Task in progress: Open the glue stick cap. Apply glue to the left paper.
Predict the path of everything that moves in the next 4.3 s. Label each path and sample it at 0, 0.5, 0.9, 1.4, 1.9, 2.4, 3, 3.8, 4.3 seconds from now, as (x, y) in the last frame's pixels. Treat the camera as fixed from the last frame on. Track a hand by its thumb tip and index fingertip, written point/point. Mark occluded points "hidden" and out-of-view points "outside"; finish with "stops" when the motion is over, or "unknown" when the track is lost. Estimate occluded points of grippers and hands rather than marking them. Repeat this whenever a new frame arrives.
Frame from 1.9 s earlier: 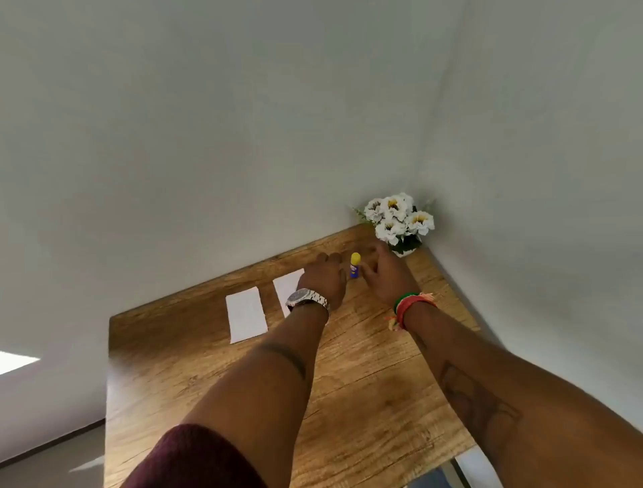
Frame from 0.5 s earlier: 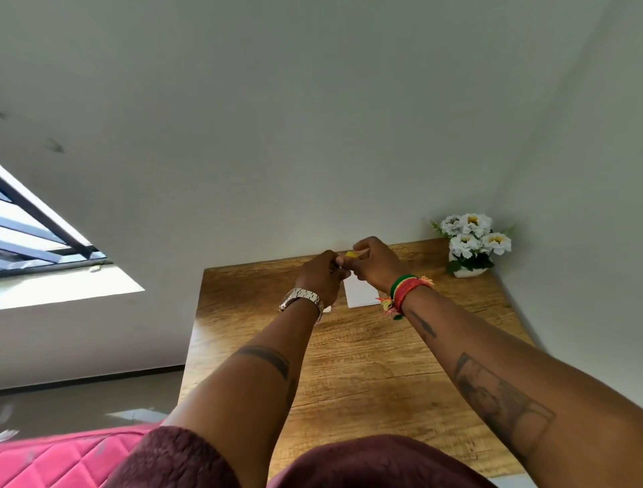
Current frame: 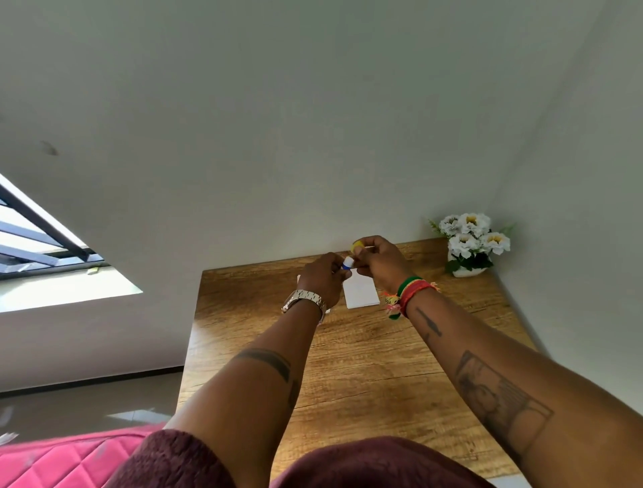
blue glue stick: (347, 266) (369, 275) (364, 279) (347, 257) (341, 262) (341, 260) (338, 259) (337, 261) (345, 266)
yellow glue stick cap: (358, 248) (406, 284) (404, 291) stops
left hand: (348, 270)/(344, 264) (372, 276)/(369, 270) (368, 274)/(363, 269) (348, 250)/(341, 250) (338, 256)/(338, 253) (338, 258)/(339, 254) (333, 254)/(333, 249) (335, 258)/(334, 253) (301, 288)/(305, 277)
right hand: (357, 248)/(356, 246) (408, 287)/(410, 281) (405, 299)/(412, 275) (345, 278)/(356, 274) (347, 277)/(338, 282) (347, 276)/(330, 284) (339, 276)/(334, 273) (347, 272)/(337, 274) (351, 269)/(349, 266)

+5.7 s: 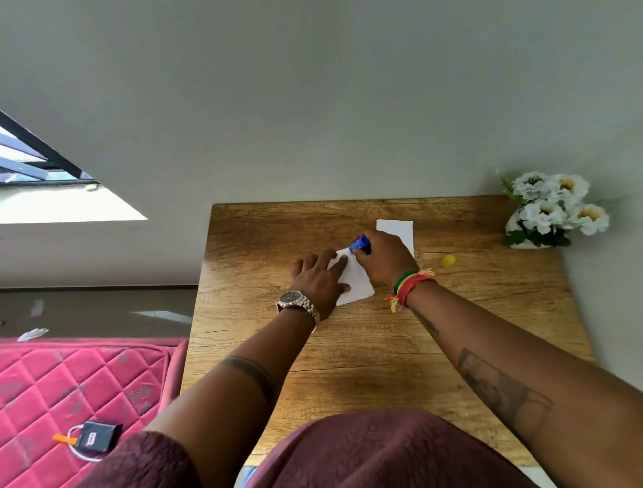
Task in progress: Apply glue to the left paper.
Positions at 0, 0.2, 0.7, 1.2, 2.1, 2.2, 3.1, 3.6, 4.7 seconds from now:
blue glue stick: (360, 244) (359, 251) (373, 280) (378, 285) (378, 261) (374, 259) (392, 278) (394, 269) (378, 273)
white paper piece: (353, 279) (353, 279) (351, 277) (350, 280) (364, 285) (363, 286) (365, 285) (362, 293) (363, 292)
left hand: (348, 284)/(343, 254) (348, 284)/(344, 253) (350, 284)/(344, 253) (337, 292)/(342, 266) (356, 289)/(357, 274) (355, 290)/(357, 274) (355, 290)/(355, 276) (355, 288)/(347, 280) (357, 296)/(344, 283)
right hand: (358, 249)/(357, 242) (355, 256)/(358, 248) (368, 284)/(368, 274) (374, 290)/(372, 281) (377, 266)/(377, 258) (372, 263)/(373, 257) (384, 287)/(388, 280) (387, 275)/(386, 268) (375, 276)/(376, 270)

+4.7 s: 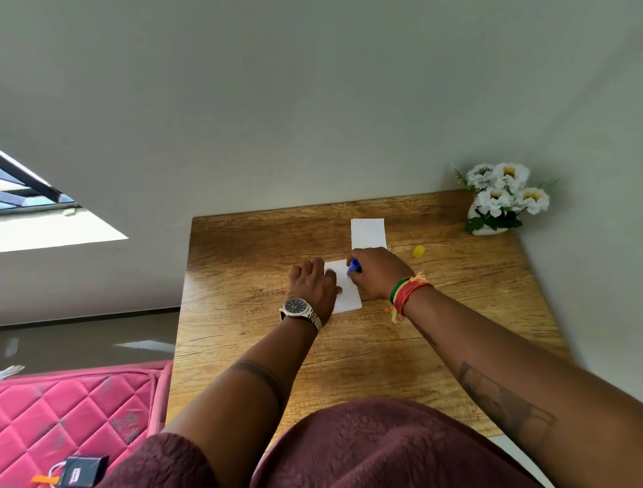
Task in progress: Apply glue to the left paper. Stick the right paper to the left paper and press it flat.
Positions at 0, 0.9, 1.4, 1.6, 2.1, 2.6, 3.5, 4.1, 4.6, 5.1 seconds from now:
blue glue stick: (354, 267) (373, 276) (375, 275) (367, 283) (365, 279) (381, 266) (452, 249) (442, 255) stops
white paper piece: (343, 287) (344, 287) (345, 286) (345, 285) (343, 285) (347, 285) (354, 301) stops
left hand: (337, 291)/(324, 281) (340, 288)/(324, 277) (339, 290)/(342, 274) (339, 293)/(344, 274) (341, 288)/(345, 272) (334, 289)/(341, 278) (386, 262)/(389, 260) (348, 250)/(353, 248) (360, 275)/(366, 262) (363, 278)/(364, 267)
right hand: (351, 269)/(352, 264) (366, 284)/(369, 280) (369, 281)/(371, 276) (361, 288)/(361, 279) (361, 281)/(361, 275) (379, 274)/(383, 264) (442, 256)/(450, 248) (418, 281)/(420, 279) (382, 243)/(382, 257) (379, 244)/(386, 254)

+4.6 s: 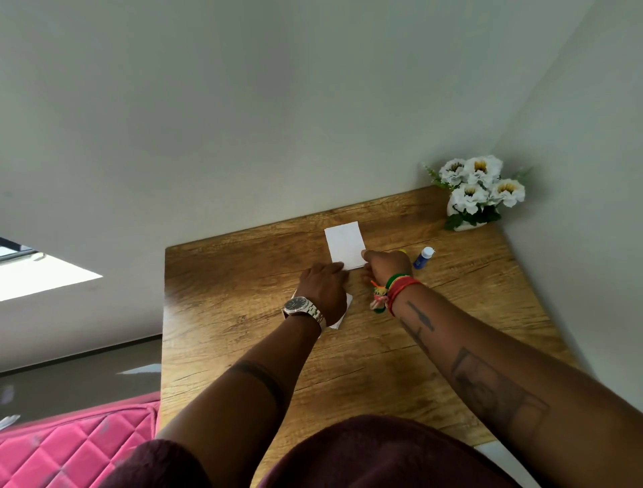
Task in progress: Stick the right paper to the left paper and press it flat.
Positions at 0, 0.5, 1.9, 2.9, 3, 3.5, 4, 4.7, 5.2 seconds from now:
white paper piece: (346, 246) (345, 244) (320, 295) (321, 298) (320, 299) (317, 299) (319, 299) (323, 291) (318, 290)
left hand: (343, 289)/(348, 274) (347, 292)/(347, 279) (291, 293)/(292, 293) (292, 299)/(293, 297) (292, 298)/(293, 297) (303, 304)/(302, 285) (312, 312)/(304, 287) (318, 309)/(307, 277) (319, 312)/(313, 284)
right hand: (362, 253)/(364, 266) (359, 254)/(368, 262) (343, 290)/(339, 289) (345, 295)/(341, 286) (337, 301)/(330, 283) (327, 310)/(313, 293) (327, 314)/(314, 293) (334, 297)/(324, 261) (325, 303)/(317, 277)

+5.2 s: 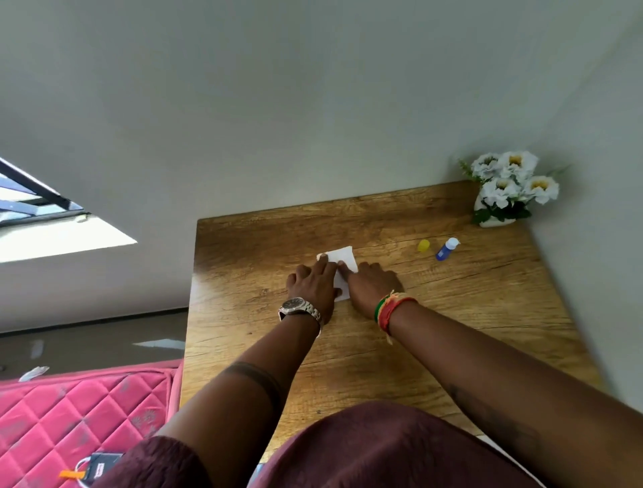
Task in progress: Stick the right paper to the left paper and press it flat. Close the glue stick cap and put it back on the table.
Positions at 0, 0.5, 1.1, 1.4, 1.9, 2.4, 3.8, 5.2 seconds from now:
white paper piece: (340, 271) (342, 269) (344, 273) (342, 274) (339, 277) (341, 277) (358, 263) (377, 224)
left hand: (339, 290)/(336, 263) (340, 286)/(333, 263) (338, 286)/(333, 262) (332, 292)/(332, 264) (346, 315)/(332, 280) (343, 315)/(334, 289) (334, 279)/(325, 273) (392, 248)/(396, 247)
right hand: (346, 282)/(340, 257) (358, 300)/(353, 267) (364, 307)/(358, 272) (365, 308)/(357, 270) (364, 310)/(357, 271) (363, 312)/(348, 284) (365, 268)/(365, 283) (420, 263)/(428, 270)

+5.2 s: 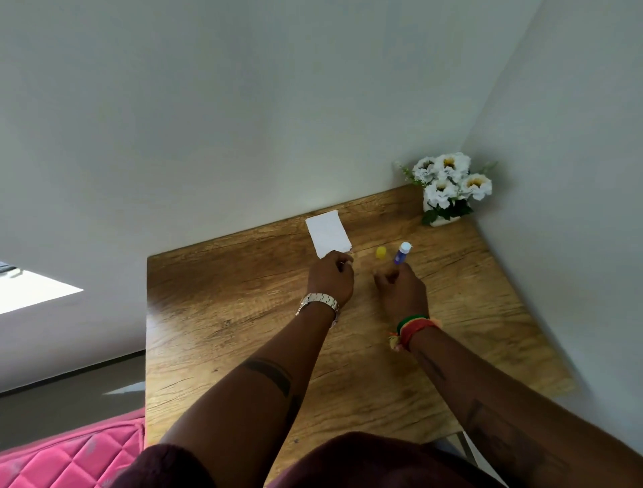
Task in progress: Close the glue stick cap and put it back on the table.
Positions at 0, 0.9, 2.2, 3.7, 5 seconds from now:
blue glue stick: (402, 254) (344, 230) (293, 202) (304, 197) (321, 253)
left hand: (348, 262)/(352, 260) (341, 247)/(341, 237) (302, 206)/(294, 192) (310, 202)/(303, 188) (327, 253)/(319, 239)
right hand: (377, 272)/(386, 278) (342, 237)/(339, 231) (291, 235)/(304, 226) (305, 222)/(303, 213) (374, 250)/(371, 241)

